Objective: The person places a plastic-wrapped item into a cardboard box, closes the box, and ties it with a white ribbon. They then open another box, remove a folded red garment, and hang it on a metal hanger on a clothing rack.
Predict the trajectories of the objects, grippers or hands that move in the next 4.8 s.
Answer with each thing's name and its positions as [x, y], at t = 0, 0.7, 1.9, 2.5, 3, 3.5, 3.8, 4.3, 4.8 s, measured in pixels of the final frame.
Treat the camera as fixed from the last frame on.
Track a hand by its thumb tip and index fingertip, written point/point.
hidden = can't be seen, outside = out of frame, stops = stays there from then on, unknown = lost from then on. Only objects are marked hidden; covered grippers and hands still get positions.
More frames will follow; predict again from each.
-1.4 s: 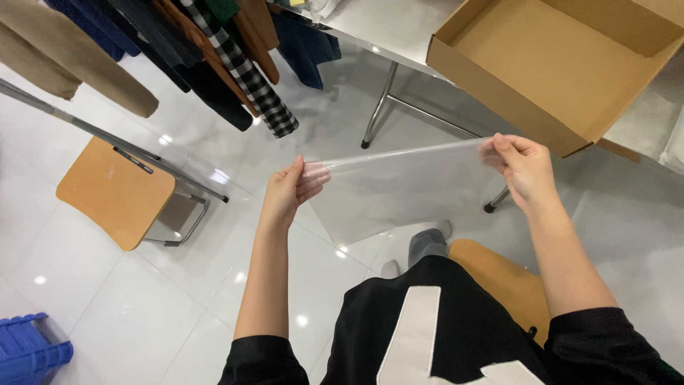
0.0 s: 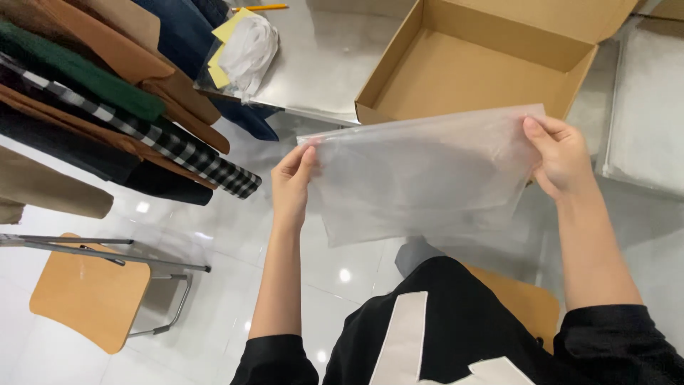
clear plastic bag: [419, 174] [410, 113] [394, 90] [386, 81] [385, 88] [392, 86] [406, 85] [482, 62] [606, 126]
left hand: [312, 149]/[321, 142] [319, 83]/[319, 87] [328, 107]/[330, 111] [313, 109]/[319, 117] [313, 120]/[316, 121] [324, 108]/[312, 108] [333, 107]/[336, 109] [394, 44]/[387, 61] [547, 54]/[540, 53]
right hand: [528, 123]/[520, 120] [477, 36]/[474, 37] [456, 61]/[451, 75] [445, 51]/[446, 54] [452, 79]/[453, 84] [468, 82]/[463, 84] [487, 74]/[481, 76] [577, 88]/[565, 100] [643, 216]/[650, 212]

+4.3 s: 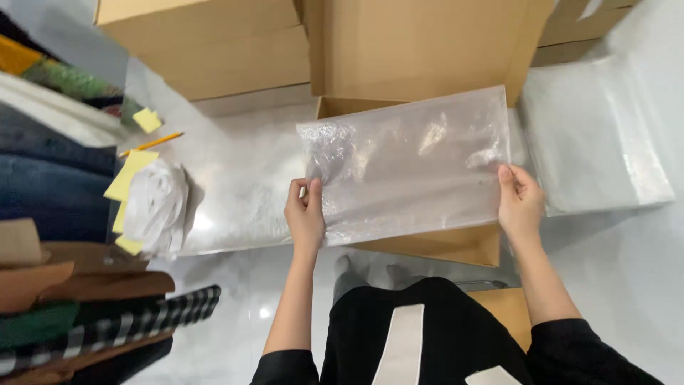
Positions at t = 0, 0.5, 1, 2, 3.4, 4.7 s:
clear plastic bag: [408, 168] [553, 194] [658, 155] [635, 122] [623, 117] [618, 113]
left hand: [315, 181]/[315, 196] [467, 152]/[459, 150] [594, 70]/[633, 46] [593, 139]/[609, 117] [628, 109]/[641, 88] [617, 99]/[628, 82]
right hand: [504, 167]/[495, 172] [607, 269]/[610, 260] [631, 244]/[642, 241] [630, 193]/[654, 197] [598, 145]/[634, 134] [605, 126]/[621, 112]

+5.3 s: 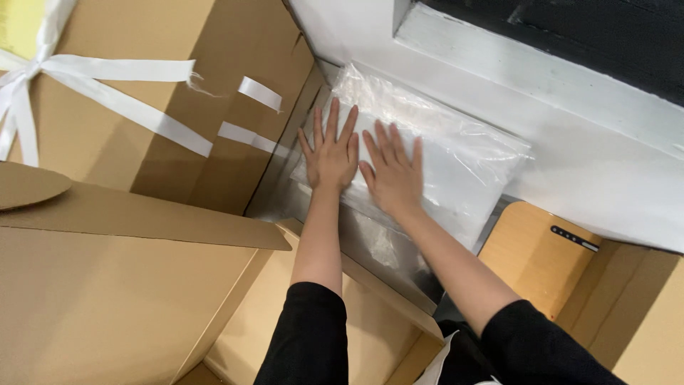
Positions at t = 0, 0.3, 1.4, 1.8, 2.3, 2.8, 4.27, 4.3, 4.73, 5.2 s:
clear plastic bag: [415, 160] [410, 162] [410, 161] [412, 162] [402, 168] stops
plain cardboard mailer box: [203, 305] [203, 305] [203, 305] [203, 305] [203, 305] [227, 291] [308, 333] [308, 331] [302, 300] [305, 334]
left hand: [355, 135]/[356, 108] [357, 135]/[358, 109] [362, 134]/[360, 107] [362, 131]/[357, 104] [363, 236]/[360, 209] outside outside outside outside outside
right hand: [359, 163]/[364, 132] [401, 199]/[412, 165] [436, 169]/[453, 134] [450, 194]/[473, 159] [400, 218]/[411, 183] [184, 224]/[170, 178] outside/[417, 369] outside/[419, 366] [432, 357]/[422, 331] outside/[398, 365]

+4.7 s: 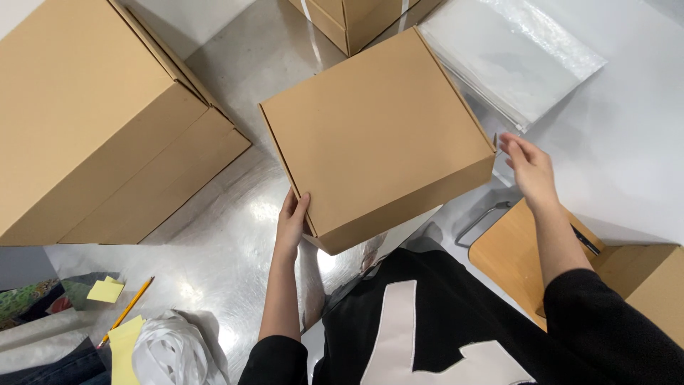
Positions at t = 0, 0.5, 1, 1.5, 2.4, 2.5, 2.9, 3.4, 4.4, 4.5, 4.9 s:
plain cardboard mailer box: [379, 139] [389, 143] [426, 112] [416, 88] [411, 86] [412, 86] [412, 88] [423, 87] [416, 98] [420, 99] [432, 120]
left hand: [313, 184]/[297, 179] [289, 185]/[299, 183] [215, 175]/[258, 136] [269, 139]/[251, 113] [270, 142]/[240, 112] [271, 143]/[240, 111] [272, 143]/[240, 113] [271, 146]/[214, 93] [264, 147]/[236, 99] [262, 152]/[238, 97] [265, 159]/[260, 128]
right hand: [512, 144]/[504, 134] [514, 120]/[491, 129] [671, 91]/[590, 39] [554, 74]/[579, 37] [556, 75]/[571, 43] [557, 74]/[576, 38] [559, 74]/[582, 33] [552, 76]/outside [571, 66]/[592, 27] [575, 71]/[596, 32] [587, 81]/[601, 32]

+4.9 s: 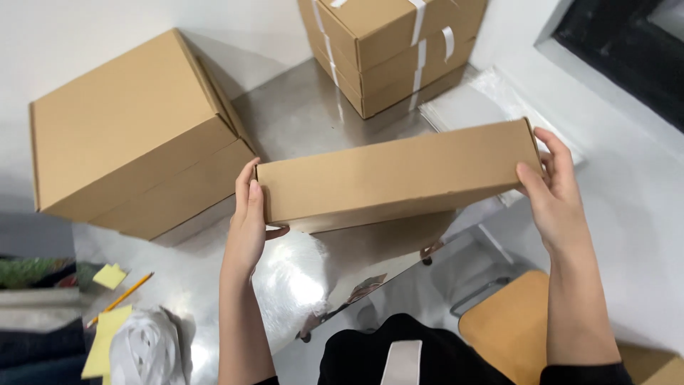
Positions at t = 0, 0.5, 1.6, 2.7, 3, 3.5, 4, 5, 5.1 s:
plain cardboard mailer box: [395, 176] [335, 118] [147, 117] [86, 122] stops
left hand: [254, 179]/[260, 159] [215, 271]/[202, 258] [48, 216]/outside [211, 228]/[174, 212] [284, 259]/[274, 241] [307, 247]/[300, 228] [364, 148]/[361, 137] [350, 61]/[357, 76] [350, 58]/[358, 74]
right hand: [523, 167]/[536, 132] [509, 170]/[524, 121] [223, 149]/[219, 99] [294, 199]/[288, 171] [348, 224]/[348, 208] [371, 219]/[366, 207] [456, 128]/[452, 117] [485, 73]/[476, 69] [483, 73]/[475, 70]

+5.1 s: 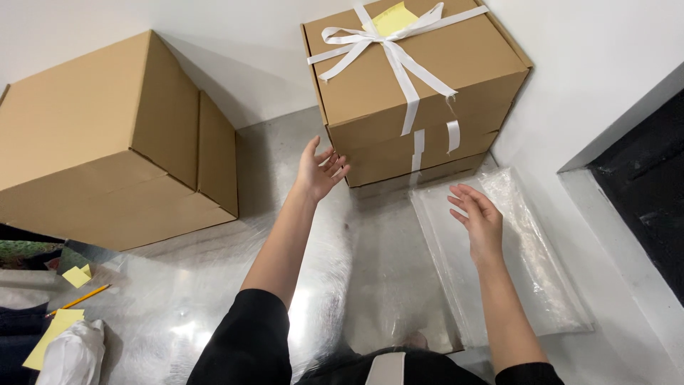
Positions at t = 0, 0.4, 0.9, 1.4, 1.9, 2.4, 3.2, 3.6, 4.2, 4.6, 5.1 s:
cardboard box tied with white ribbon: [415, 70] [416, 64] [411, 67] [363, 139] [311, 195] [304, 236] [317, 265] stops
yellow sticky note: [394, 19] [394, 19] [394, 19] [394, 19] [394, 19] [394, 19] [394, 19] [318, 217] [289, 205] [235, 301] [150, 351]
left hand: [317, 138]/[333, 151] [311, 119]/[331, 145] [334, 101]/[336, 128] [252, 202]/[273, 207] [181, 295]/[228, 288] [184, 333]/[228, 319] [224, 286]/[223, 281] [296, 228]/[295, 217] [233, 240]/[254, 241] [157, 361]/[167, 360] outside
right hand: [465, 197]/[460, 187] [473, 199]/[466, 189] [490, 208]/[484, 196] [497, 185]/[473, 181] [401, 215]/[400, 191] [394, 258]/[386, 235] [393, 272]/[392, 251] [388, 276]/[382, 255] [329, 270]/[319, 259] [209, 311]/[210, 289] [100, 367]/[94, 349]

